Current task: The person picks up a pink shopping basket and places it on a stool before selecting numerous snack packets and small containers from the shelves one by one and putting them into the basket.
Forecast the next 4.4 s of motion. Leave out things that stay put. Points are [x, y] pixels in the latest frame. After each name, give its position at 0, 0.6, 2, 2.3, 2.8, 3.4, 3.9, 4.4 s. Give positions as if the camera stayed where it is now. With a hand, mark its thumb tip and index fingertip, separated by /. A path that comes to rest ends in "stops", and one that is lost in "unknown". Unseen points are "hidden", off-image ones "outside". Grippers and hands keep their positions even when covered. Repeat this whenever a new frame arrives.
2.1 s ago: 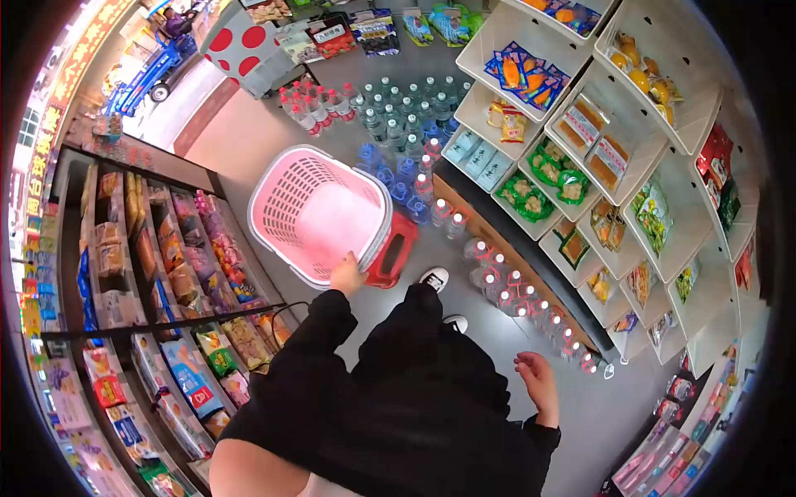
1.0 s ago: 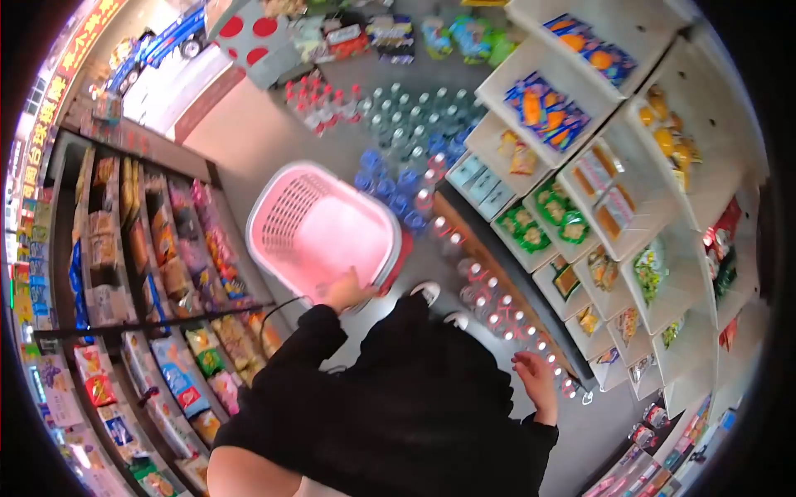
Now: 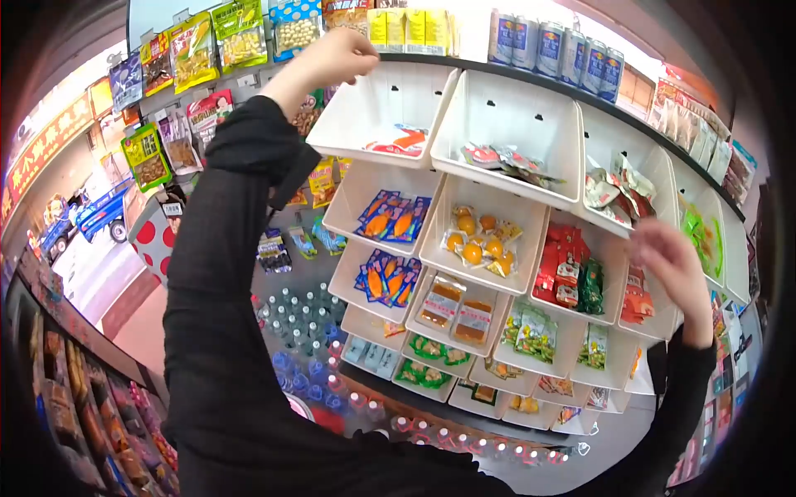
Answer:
red and white snack packet: [400, 144] [377, 142] [313, 117] [308, 273] [284, 443] [287, 455] [289, 463] [287, 455]
left hand: [376, 62]/[374, 60] [394, 140]/[386, 137] [307, 123]/[318, 108] [303, 303]/[301, 281] [278, 449]/[283, 445] [279, 455]/[281, 456] [281, 450]/[274, 443] [293, 306]/[302, 275]
right hand: [642, 253]/[635, 236] [398, 147]/[405, 139] [364, 115]/[376, 76] [340, 302]/[334, 296] [300, 443]/[296, 445] [282, 451]/[279, 446] [289, 449]/[288, 445] [413, 354]/[402, 345]

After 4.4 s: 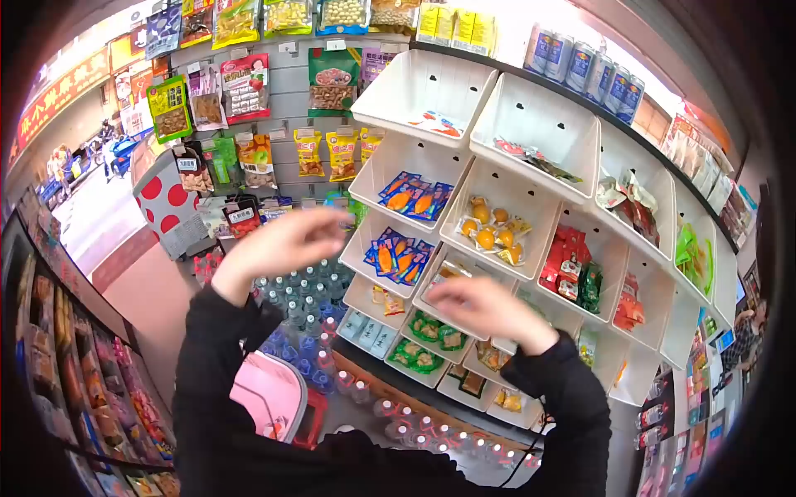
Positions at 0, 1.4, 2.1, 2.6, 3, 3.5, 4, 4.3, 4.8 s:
red and white snack packet: [437, 124] [426, 93] [290, 322] [270, 406] [278, 422] [270, 375] stops
red and white snack packet: hidden hidden hidden hidden [417, 117] [417, 117] [425, 124] [426, 120] [425, 94]
left hand: [337, 248]/[349, 221] [420, 86]/[415, 84] [286, 337]/[282, 327] [268, 412]/[268, 405] [272, 414]/[270, 408] [306, 165]/[311, 157] [430, 132]/[421, 127] [427, 127]/[424, 123] [414, 79]/[414, 80]
right hand: [444, 308]/[432, 300] [441, 106]/[452, 90] [310, 337]/[305, 337] [293, 406]/[294, 409] [322, 354]/[318, 353] [421, 136]/[415, 124] [441, 126]/[447, 126] [439, 129]/[441, 131] [422, 102]/[442, 103]

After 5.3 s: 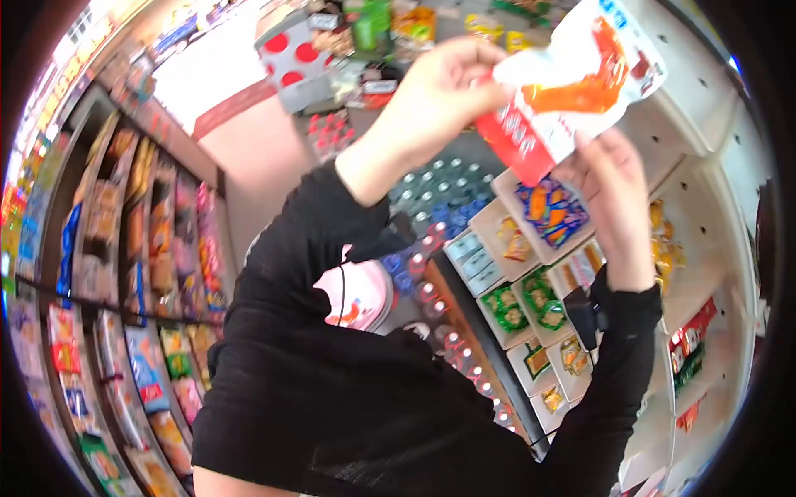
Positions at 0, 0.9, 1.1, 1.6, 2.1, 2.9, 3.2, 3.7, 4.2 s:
red and white snack packet: [572, 89] [363, 308] [375, 315] [375, 315] hidden hidden hidden hidden hidden
red and white snack packet: hidden [651, 84] [651, 84] [651, 84] [642, 90] [649, 91] [644, 80] [675, 37] [650, 76]
left hand: [510, 94]/[514, 69] [340, 321]/[341, 318] [335, 293]/[333, 288] [641, 19]/[634, 17] [665, 88]/[660, 83] [644, 75]/[656, 94] [660, 76]/[654, 76] [670, 17]/[672, 20] [629, 82]/[623, 40]
right hand: [580, 134]/[561, 123] [374, 312]/[372, 308] [426, 297]/[420, 291] [708, 148]/[703, 131] [672, 106]/[672, 102] [664, 112]/[669, 120] [655, 90]/[660, 107] [694, 56]/[700, 61] [683, 109]/[663, 93]

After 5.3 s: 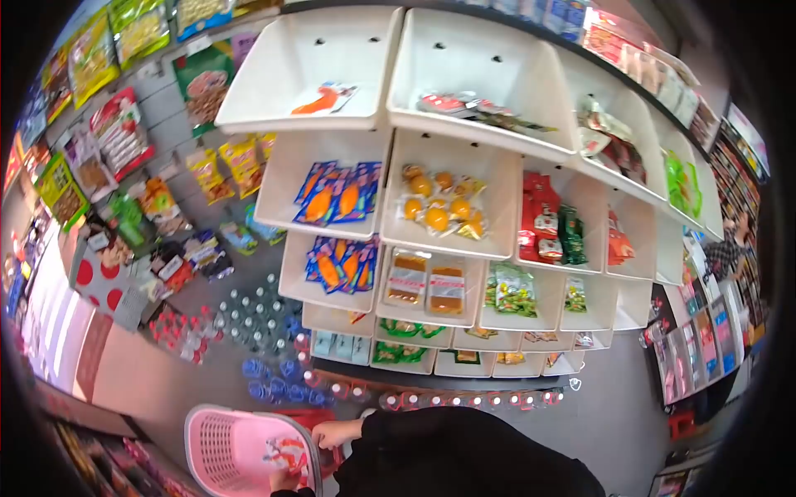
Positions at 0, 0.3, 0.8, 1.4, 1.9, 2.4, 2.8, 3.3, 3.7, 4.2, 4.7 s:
white and green snack packet: [512, 121] [512, 121] [512, 121] [511, 112] [513, 117] [304, 396] [274, 475] [278, 462] [284, 463] [284, 463] hidden
left hand: [298, 470]/[293, 469] [270, 446]/[275, 444] [322, 203]/[332, 168] [504, 88]/[486, 92] [506, 99]/[480, 71] [310, 422]/[287, 384] [282, 483]/[277, 472] [286, 478]/[284, 472] [277, 457]/[272, 445] [326, 210]/[338, 171] [489, 111]/[494, 98]
right hand: [322, 445]/[318, 447] [353, 407]/[347, 404] [556, 188]/[553, 158] [544, 106]/[532, 98] [548, 190]/[542, 152] [348, 407]/[332, 385] [298, 478]/[299, 478] [289, 482]/[283, 477] [330, 448]/[323, 444] [520, 208]/[506, 180] [519, 127]/[510, 116]

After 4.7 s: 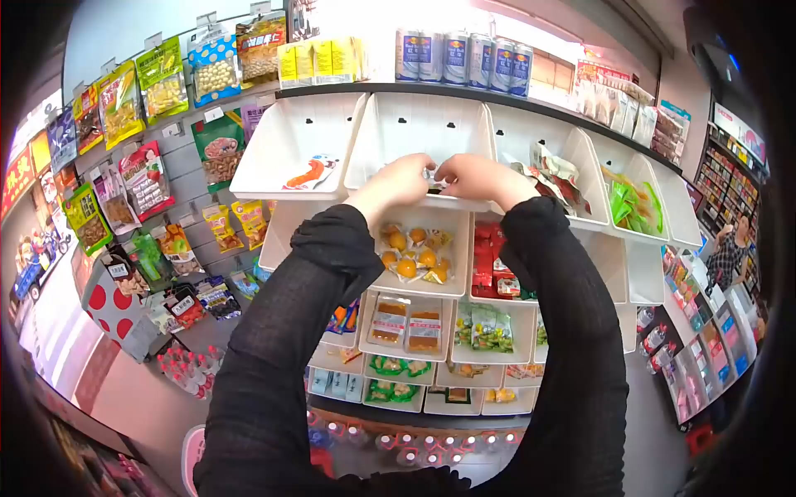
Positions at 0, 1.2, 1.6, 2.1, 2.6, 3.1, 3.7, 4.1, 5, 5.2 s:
white and green snack packet: [437, 181] [280, 357] [256, 470] [272, 483] [248, 487] hidden hidden hidden hidden hidden
white and green snack packet: hidden hidden hidden [402, 172] [402, 172] [414, 177] [411, 179] [427, 122] [251, 425] [254, 469]
left hand: [421, 179]/[429, 166] [281, 381]/[273, 356] [261, 490]/[262, 482] [267, 490]/[268, 487] [251, 321]/[259, 300] [385, 163]/[392, 148] [395, 165]/[389, 162] [404, 122]/[399, 113] [253, 444]/[242, 426] [260, 485]/[255, 473]
right hand: [446, 187]/[442, 178] [303, 379]/[296, 369] [268, 481]/[266, 480] [298, 485]/[289, 481] [360, 304]/[353, 282] [429, 170]/[429, 158] [413, 173]/[419, 167] [450, 123]/[444, 118] [280, 452]/[274, 444] [276, 484]/[274, 479]

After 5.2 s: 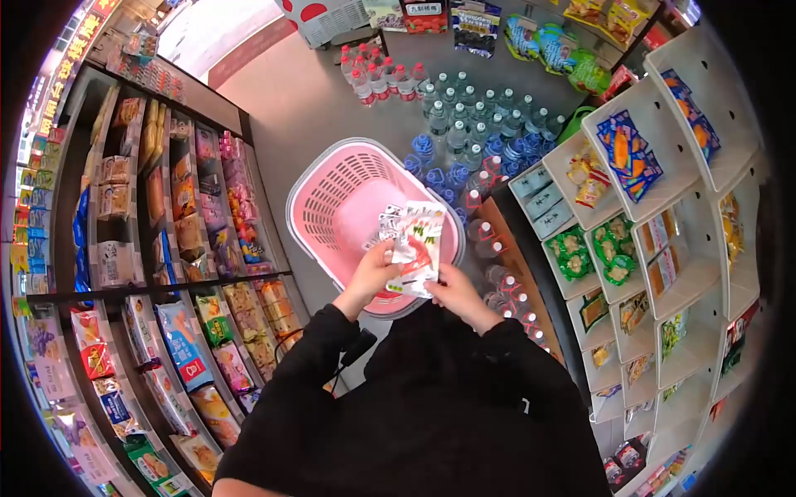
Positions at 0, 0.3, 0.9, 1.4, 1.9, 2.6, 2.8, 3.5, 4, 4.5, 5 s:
white and green snack packet: [417, 248] [395, 264] [422, 250] [441, 275] stops
white and green snack packet: hidden hidden hidden hidden hidden hidden hidden hidden hidden [681, 286] [482, 322]
left hand: [402, 268]/[404, 247] [386, 276]/[391, 266] [403, 256]/[402, 245] [499, 252]/[504, 232] unknown
right hand: [426, 285]/[426, 274] [403, 286]/[397, 273] [432, 278]/[429, 266] [532, 333]/[528, 319] unknown

